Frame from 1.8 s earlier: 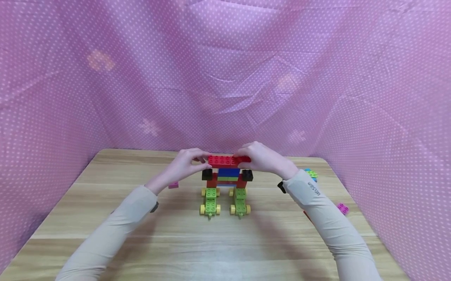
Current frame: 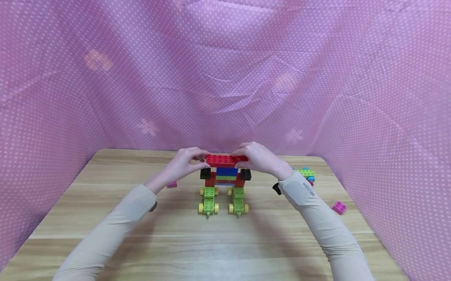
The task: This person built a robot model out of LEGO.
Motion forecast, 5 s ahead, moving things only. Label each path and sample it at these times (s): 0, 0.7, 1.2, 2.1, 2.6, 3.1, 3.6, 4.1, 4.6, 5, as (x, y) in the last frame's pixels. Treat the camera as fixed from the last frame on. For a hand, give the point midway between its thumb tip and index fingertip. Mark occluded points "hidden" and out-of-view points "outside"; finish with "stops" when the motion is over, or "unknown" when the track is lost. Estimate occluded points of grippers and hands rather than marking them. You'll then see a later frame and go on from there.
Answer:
red 2x4 brick: (309, 216) (309, 216) (309, 216) (309, 216) (309, 216) (309, 216) (309, 216) (311, 215) (304, 213) (300, 211)
right hand: (229, 162) (230, 163) (230, 162) (247, 159) (263, 166) (281, 179) (295, 197) (296, 207) (293, 209) (292, 209)

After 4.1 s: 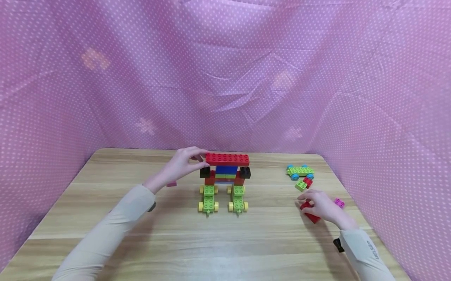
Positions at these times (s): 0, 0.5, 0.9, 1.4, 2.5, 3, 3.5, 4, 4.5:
red 2x4 brick: (310, 212) (304, 211) (300, 208) (296, 203) (278, 161) (266, 153) (252, 149) (241, 151) (234, 152)
right hand: (295, 205) (292, 207) (291, 207) (293, 204) (276, 163) (263, 154) (249, 151) (238, 152) (230, 153)

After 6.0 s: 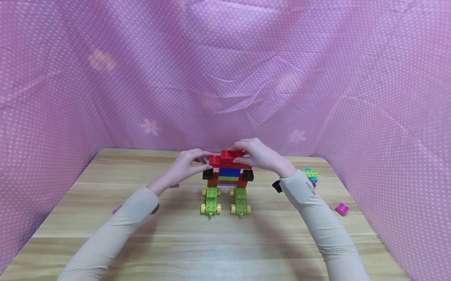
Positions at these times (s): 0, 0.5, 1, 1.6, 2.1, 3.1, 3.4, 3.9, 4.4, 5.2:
left hand: (209, 161) (209, 161) (211, 160) (222, 154) stops

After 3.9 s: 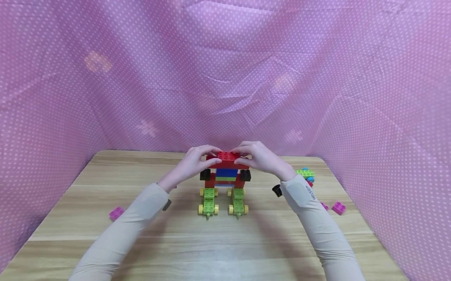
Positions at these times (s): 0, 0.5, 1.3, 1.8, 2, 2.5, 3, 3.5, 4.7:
left hand: (219, 157) (218, 157) (219, 157) (214, 156) (207, 155) (190, 159) (178, 167) (158, 180) (119, 213)

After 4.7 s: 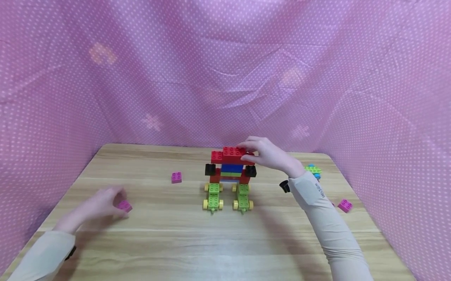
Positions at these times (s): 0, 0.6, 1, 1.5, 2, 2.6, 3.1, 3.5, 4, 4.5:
magenta 2x2 brick: (124, 206) (128, 201) (133, 196) (153, 179) (173, 166) (192, 157) (202, 152) (208, 151) (211, 152) (211, 152)
left hand: (126, 206) (129, 205) (134, 198) (150, 180) (169, 167) (187, 157) (198, 151) (204, 151) (207, 152) (209, 153)

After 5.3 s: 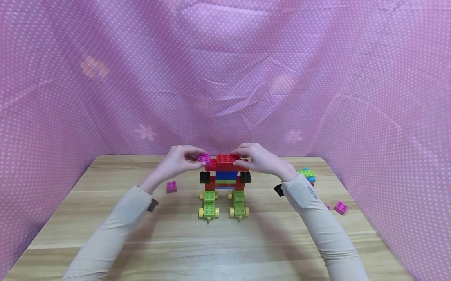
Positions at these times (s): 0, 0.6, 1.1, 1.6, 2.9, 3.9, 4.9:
left hand: (203, 160) (204, 160) (204, 159) (204, 160) (175, 172) (167, 187) (169, 187)

